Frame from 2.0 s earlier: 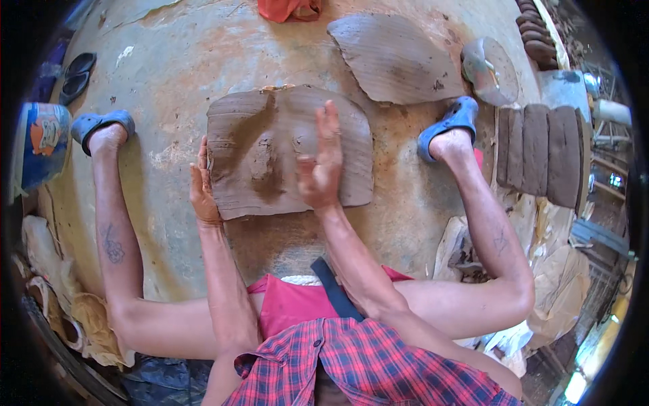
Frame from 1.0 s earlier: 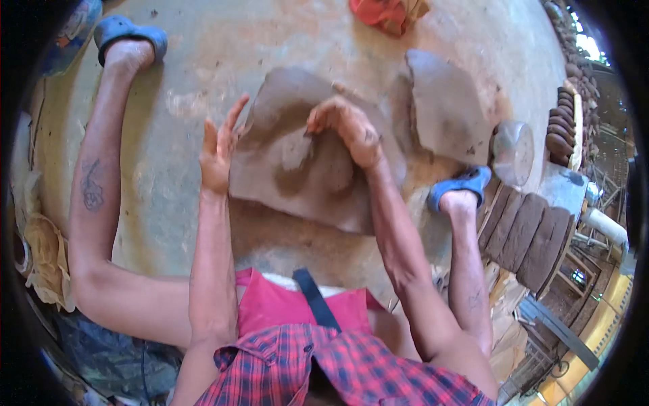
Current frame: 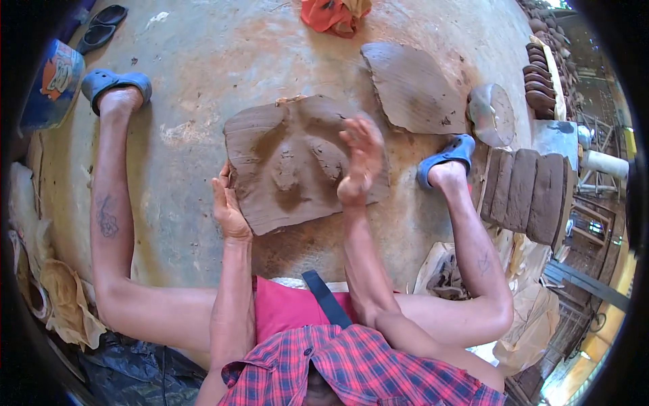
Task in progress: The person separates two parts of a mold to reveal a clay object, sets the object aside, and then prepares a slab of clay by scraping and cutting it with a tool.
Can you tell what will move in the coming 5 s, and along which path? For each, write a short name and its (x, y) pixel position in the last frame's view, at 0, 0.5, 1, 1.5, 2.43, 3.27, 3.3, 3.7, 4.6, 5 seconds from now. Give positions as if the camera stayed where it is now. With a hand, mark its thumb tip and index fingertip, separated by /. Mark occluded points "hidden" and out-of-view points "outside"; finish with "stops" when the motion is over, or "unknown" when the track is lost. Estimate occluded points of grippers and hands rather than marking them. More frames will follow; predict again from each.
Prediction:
clay slab on a mold: (301, 163) (306, 165) (307, 162) (307, 159) (310, 156) (309, 160) (311, 159) (316, 160) (301, 148) (302, 154)
left hand: (213, 177)/(232, 159) (218, 175)/(239, 154) (216, 178)/(237, 159) (219, 149)/(242, 133) (227, 148)/(245, 134) (233, 150)/(248, 137) (233, 150)/(247, 137) (239, 152)/(245, 138) (259, 168)/(247, 163) (254, 166)/(237, 145)
right hand: (358, 149)/(352, 125) (313, 145)/(328, 127) (347, 161)/(367, 131) (337, 103)/(310, 116) (320, 115)/(323, 102) (316, 114)/(321, 104) (316, 115)/(321, 104) (316, 110)/(314, 96) (379, 185)/(388, 181) (380, 153)/(397, 139)

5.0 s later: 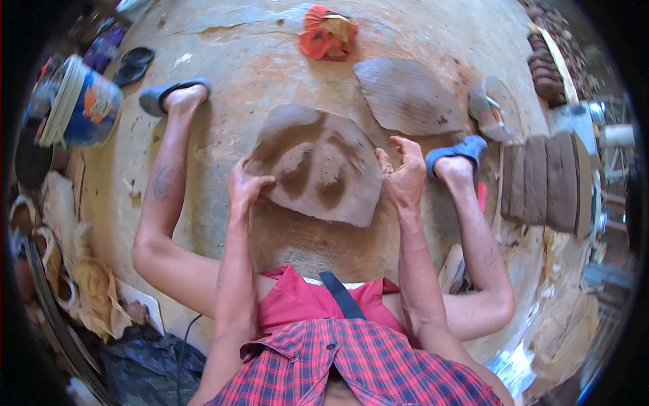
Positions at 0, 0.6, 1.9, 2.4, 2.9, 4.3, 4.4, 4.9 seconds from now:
clay slab on a mold: (315, 165) (319, 172) (312, 170) (314, 168) (315, 166) (327, 176) stops
left hand: (273, 177)/(259, 161) (286, 173)/(270, 169) (279, 167)/(267, 171) (278, 167)/(267, 169) (277, 167)/(264, 169) (300, 205)/(278, 202) (299, 209)/(276, 205) (312, 225)/(295, 226)
right hand: (376, 153)/(390, 140) (282, 170)/(240, 130) (295, 144)/(322, 88) (305, 138)/(347, 100) (315, 136)/(348, 117) (335, 144)/(383, 130) (338, 148)/(384, 133) (352, 155)/(399, 145)

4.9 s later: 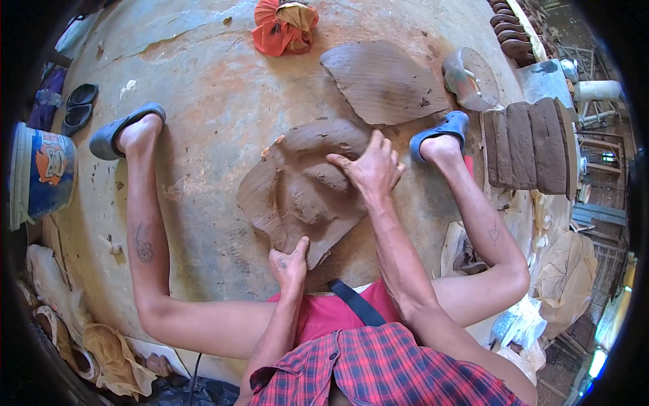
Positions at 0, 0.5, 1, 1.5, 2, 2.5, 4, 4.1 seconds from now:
red plastic scraper: (469, 164) (469, 164) (469, 164) (469, 164) (469, 164) (469, 164) (308, 142) (309, 140)
left hand: (304, 238)/(285, 240) (301, 237)/(287, 234) (304, 236)/(289, 234) (300, 237)/(282, 231) (295, 236)/(276, 234) (290, 238)/(274, 230) (290, 141)/(283, 130) (290, 141)/(284, 130)
right hand: (331, 156)/(379, 135) (343, 159)/(389, 144) (354, 165)/(400, 166) (358, 173)/(386, 183) (355, 183)/(373, 193) (364, 203)/(379, 195) (312, 133)/(316, 131) (312, 132)/(316, 130)

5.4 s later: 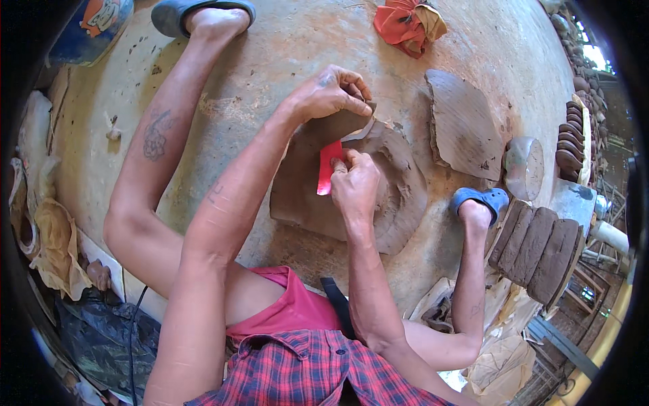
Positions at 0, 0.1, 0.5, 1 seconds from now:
red plastic scraper: (328, 166) (323, 168) (313, 179) (309, 204)
strip of clay: (335, 127) (322, 129) (302, 136) (280, 139)
left hand: (366, 116)/(366, 104) (362, 110)/(362, 99) (341, 95)/(338, 79) (262, 84)/(272, 56)
right hand: (337, 161)/(339, 154) (333, 162)/(335, 155) (319, 169)/(321, 160) (313, 192)/(307, 182)

